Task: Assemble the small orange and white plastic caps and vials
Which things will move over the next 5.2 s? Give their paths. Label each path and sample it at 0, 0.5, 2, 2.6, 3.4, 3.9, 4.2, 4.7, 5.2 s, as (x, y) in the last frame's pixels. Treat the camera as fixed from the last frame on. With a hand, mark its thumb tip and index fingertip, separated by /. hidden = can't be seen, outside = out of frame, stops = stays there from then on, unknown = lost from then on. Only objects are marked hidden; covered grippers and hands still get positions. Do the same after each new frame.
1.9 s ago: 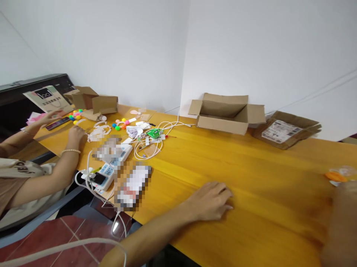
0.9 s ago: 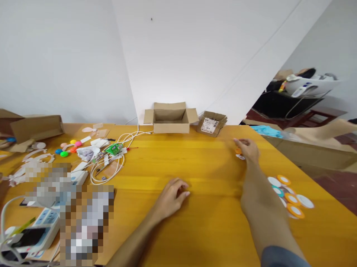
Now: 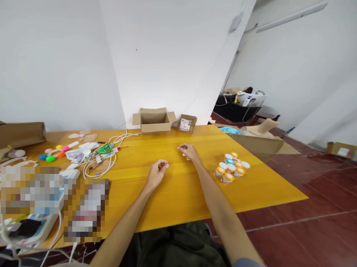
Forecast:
left hand: (167, 165)/(168, 164) (157, 158)/(156, 158) (155, 170)/(159, 162) (156, 167)/(157, 161) (157, 168)/(154, 160) (156, 167)/(154, 159) (156, 167)/(154, 158) (150, 162)/(152, 160) (152, 171)/(154, 170)
right hand: (176, 148)/(178, 150) (153, 156)/(153, 164) (161, 158)/(159, 158) (162, 162)/(160, 163) (164, 163)/(162, 165) (167, 164)/(163, 166) (165, 165)/(163, 166) stops

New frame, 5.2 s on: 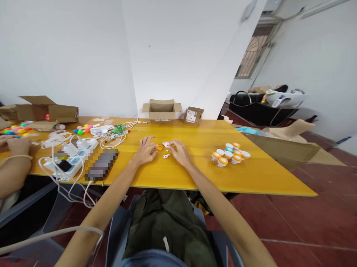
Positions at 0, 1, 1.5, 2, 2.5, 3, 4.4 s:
round white plastic cap: (166, 145) (173, 142) (173, 142) (173, 141) (172, 142) (172, 142) (160, 152)
left hand: (154, 152)/(156, 152) (163, 158)/(166, 156) (164, 156)/(168, 155) (161, 154)/(163, 153) (162, 152)/(163, 152) (161, 153)/(163, 148) (155, 148)/(160, 149)
right hand: (167, 146)/(166, 148) (171, 141)/(173, 146) (172, 140)/(173, 145) (171, 140)/(172, 145) (170, 140)/(172, 145) (170, 141)/(172, 146) (161, 153)/(160, 155)

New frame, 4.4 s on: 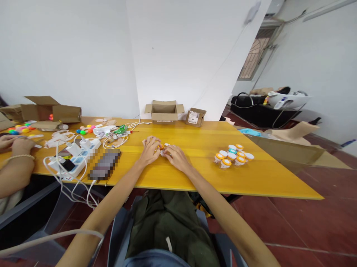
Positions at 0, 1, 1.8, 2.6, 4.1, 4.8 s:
left hand: (158, 149)/(162, 149) (163, 155)/(164, 157) (163, 154)/(164, 157) (164, 154)/(165, 157) (157, 147)/(161, 145) (162, 152)/(164, 150)
right hand: (163, 154)/(162, 156) (163, 157)/(164, 158) (162, 158)/(163, 156) (169, 153)/(163, 152) (175, 150)/(170, 149) (170, 151)/(167, 153)

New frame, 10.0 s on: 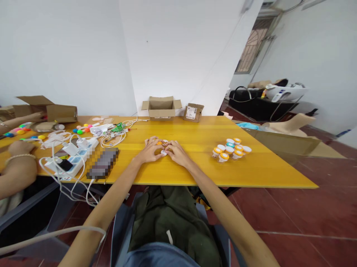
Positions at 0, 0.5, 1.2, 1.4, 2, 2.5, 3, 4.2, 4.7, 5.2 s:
left hand: (165, 155)/(166, 152) (165, 155)/(166, 152) (164, 155)/(165, 152) (164, 155)/(165, 152) (154, 149)/(160, 144) (155, 148)/(160, 148) (156, 147)/(159, 148) (165, 154)/(164, 153) stops
right hand: (165, 151)/(163, 154) (165, 151)/(163, 153) (171, 147)/(169, 149) (171, 147)/(168, 148) (167, 147)/(164, 148) (173, 145)/(169, 146) (173, 146)/(170, 148) (166, 151)/(163, 153) stops

